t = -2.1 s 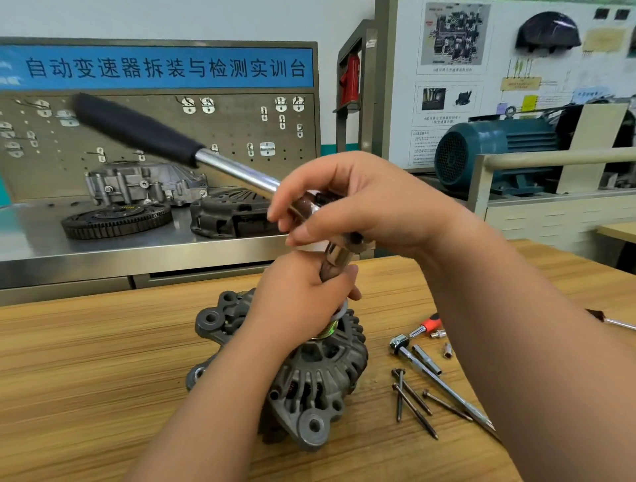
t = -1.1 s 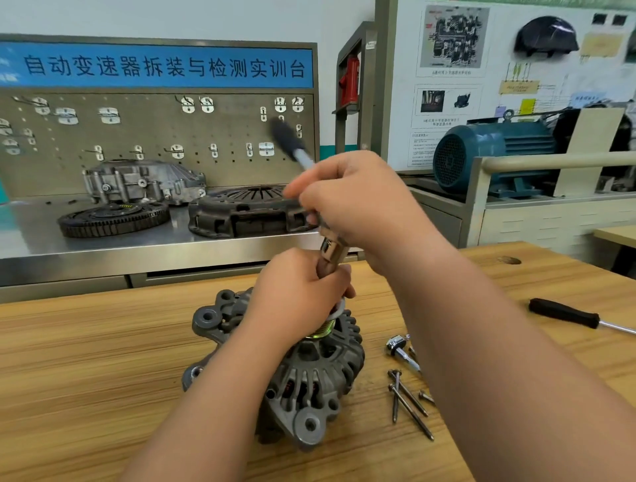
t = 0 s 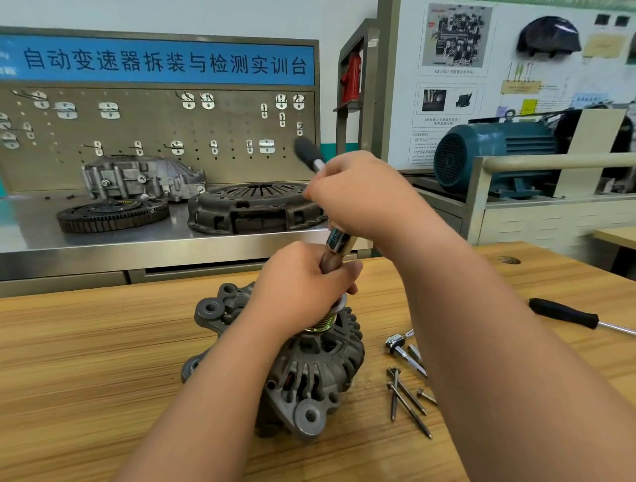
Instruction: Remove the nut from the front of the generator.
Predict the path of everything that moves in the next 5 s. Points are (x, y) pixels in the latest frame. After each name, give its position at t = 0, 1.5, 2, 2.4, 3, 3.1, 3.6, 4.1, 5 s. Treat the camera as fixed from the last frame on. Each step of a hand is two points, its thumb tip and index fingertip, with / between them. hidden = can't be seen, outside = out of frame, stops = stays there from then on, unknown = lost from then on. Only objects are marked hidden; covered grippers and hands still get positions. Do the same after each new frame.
large ratchet wrench with black grip and socket: (321, 169) (293, 165) (259, 167) (321, 155) (247, 174) (248, 172) (312, 163) (282, 165) (282, 165)
left hand: (356, 256)/(342, 288) (348, 253)/(352, 290) (356, 266)/(348, 288) (339, 259)/(349, 306) (354, 262)/(347, 296) (351, 258)/(348, 288) (351, 261)/(337, 291) (342, 254)/(346, 290) (340, 263)/(349, 290)
right hand: (315, 191)/(303, 193) (303, 200)/(288, 193) (318, 231)/(314, 230) (311, 191)/(294, 191) (319, 234)/(317, 227) (306, 228)/(306, 218) (316, 207)/(309, 204) (291, 209)/(291, 203) (293, 214)/(296, 206)

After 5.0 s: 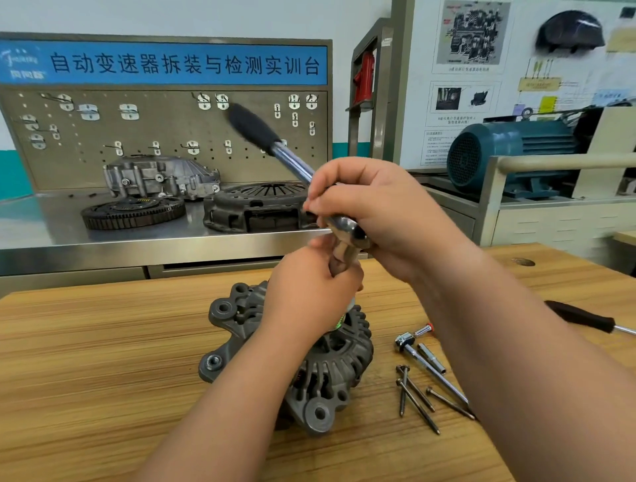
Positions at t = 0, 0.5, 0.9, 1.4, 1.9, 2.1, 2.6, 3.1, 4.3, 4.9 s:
large ratchet wrench with black grip and socket: (298, 168) (314, 171) (254, 180) (143, 232) (102, 259) (39, 228) (3, 211) (89, 223) (122, 195) (162, 174)
gray finned generator: (313, 363) (313, 363) (313, 363) (313, 363) (265, 371) (240, 376) (239, 376) (283, 362) (239, 374) (241, 373)
gold grooved pulley: (339, 320) (339, 320) (339, 320) (339, 320) (246, 320) (228, 315) (234, 323) (305, 305) (234, 328) (238, 322)
left hand: (352, 262)/(360, 288) (369, 265)/(356, 285) (361, 257)/(359, 272) (307, 194)/(311, 244) (282, 183)/(278, 241) (252, 177)/(234, 232) (225, 190)/(185, 232) (289, 207)/(263, 264) (281, 241)/(255, 268) (252, 256)/(284, 273)
right hand: (308, 214)/(311, 207) (321, 212)/(319, 203) (317, 233)/(295, 198) (321, 203)/(308, 208) (253, 320)/(251, 287) (231, 321)/(235, 286) (224, 317)/(240, 298) (308, 291)/(290, 287) (114, 180)/(163, 184) (186, 208)/(215, 230)

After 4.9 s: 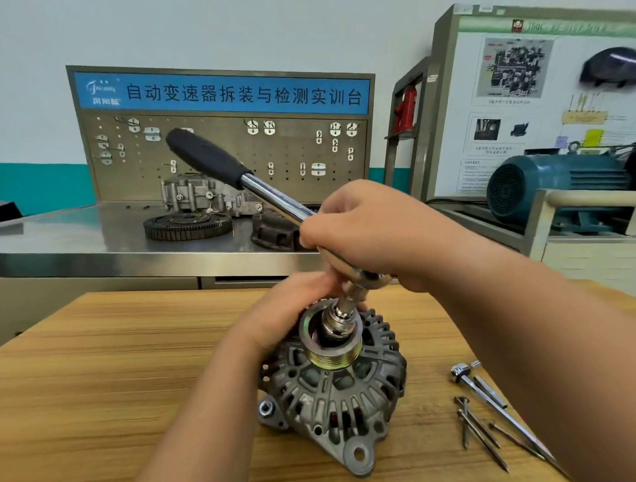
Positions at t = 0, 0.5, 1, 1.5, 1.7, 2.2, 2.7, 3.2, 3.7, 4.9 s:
large ratchet wrench with black grip and socket: (283, 204) (439, 211) (379, 206) (317, 230) (370, 204) (319, 229) (418, 257) (310, 242) (384, 204) (343, 211)
gray finned generator: (330, 386) (369, 381) stops
gold grooved pulley: (331, 337) (392, 331) (405, 344) stops
left hand: (344, 278)/(364, 295) (375, 246)/(422, 270) (432, 297)/(439, 296) (440, 297)/(429, 322) (437, 293)/(428, 328) (442, 306)/(434, 316) (431, 298)/(432, 326) (436, 305)/(441, 319) (435, 301)/(441, 325) (432, 298)/(431, 315)
right hand: (298, 233)/(321, 254) (428, 238)/(426, 243) (377, 220)/(391, 235) (372, 267)/(342, 252) (377, 230)/(363, 193) (387, 274)/(374, 270) (402, 227)/(396, 225) (401, 289)/(402, 276) (386, 250)/(387, 245) (388, 256)/(394, 242)

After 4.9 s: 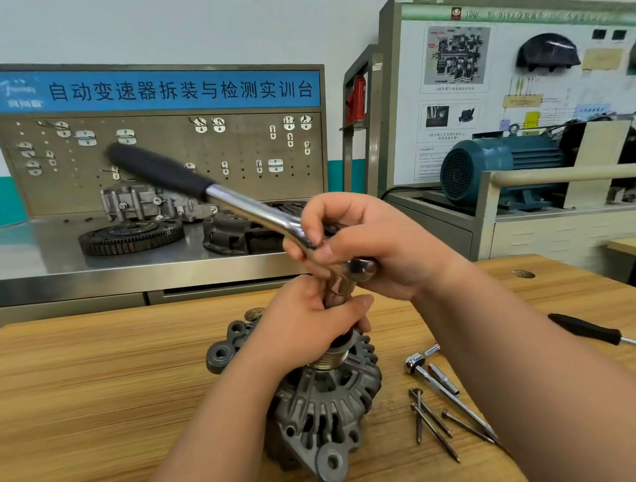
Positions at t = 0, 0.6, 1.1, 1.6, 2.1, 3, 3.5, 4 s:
large ratchet wrench with black grip and socket: (258, 213) (261, 217) (353, 251) (241, 227) (348, 253) (349, 246) (345, 253) (290, 209)
left hand: (369, 296)/(368, 314) (370, 301)/(372, 320) (358, 308)/(344, 331) (369, 304)/(372, 316) (358, 311)/(336, 322) (364, 307)/(345, 333) (354, 302)/(335, 326) (363, 297)/(360, 318)
right hand: (308, 259)/(307, 244) (314, 267)/(294, 245) (342, 229)/(348, 213) (321, 277)/(293, 244) (325, 235)/(332, 224) (319, 235)/(329, 224) (324, 231)/(336, 216) (329, 253)/(326, 229)

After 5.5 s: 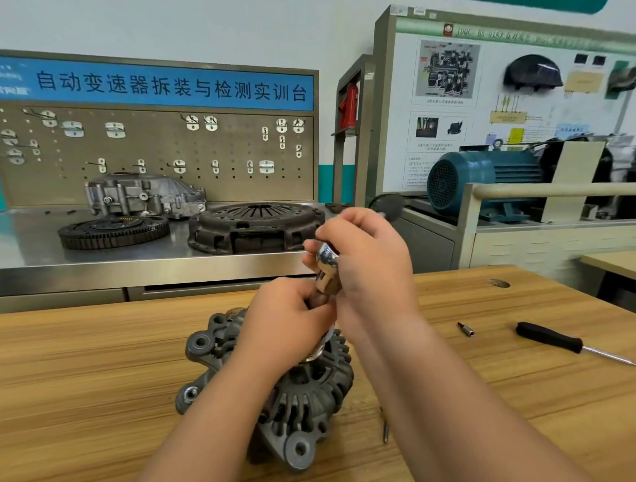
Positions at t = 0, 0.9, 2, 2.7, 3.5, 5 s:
large ratchet wrench with black grip and socket: (328, 256) (325, 255) (309, 231) (207, 235) (106, 220) (235, 290)
gold grooved pulley: (316, 350) (316, 350) (316, 350) (316, 350) (244, 350) (223, 345)
left hand: (337, 304)/(313, 322) (325, 307)/(314, 324) (335, 302)/(324, 332) (309, 264)/(309, 304) (221, 225)/(218, 278) (351, 269)/(383, 328)
right hand: (310, 236)/(324, 229) (306, 234)/(310, 215) (299, 237)/(302, 224) (287, 262)/(279, 247) (236, 373)/(238, 317) (380, 371)/(343, 351)

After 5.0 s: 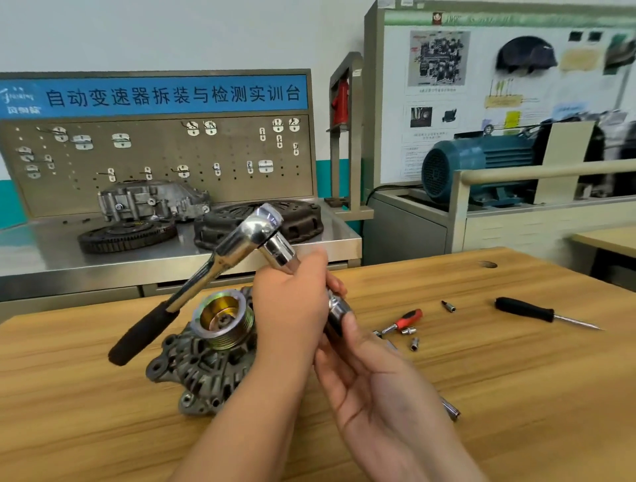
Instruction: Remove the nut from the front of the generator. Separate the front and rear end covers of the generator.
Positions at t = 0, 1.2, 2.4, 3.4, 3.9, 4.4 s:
large ratchet wrench with black grip and socket: (219, 263) (374, 257) (478, 333) (432, 335) stops
gray finned generator: (211, 360) (211, 360) (211, 360) (241, 370) (253, 353) (257, 352)
gold grooved pulley: (224, 319) (224, 319) (224, 319) (226, 316) (283, 215) (336, 335)
left hand: (321, 251)/(341, 292) (418, 305)/(414, 326) (521, 379)/(489, 369) (187, 333)/(188, 320) (183, 336)/(188, 356) (186, 339)/(190, 364)
right hand: (335, 323)/(311, 312) (428, 361)/(422, 336) (484, 348)/(474, 331) (191, 347)/(227, 299) (255, 249)/(274, 213) (323, 354)/(335, 316)

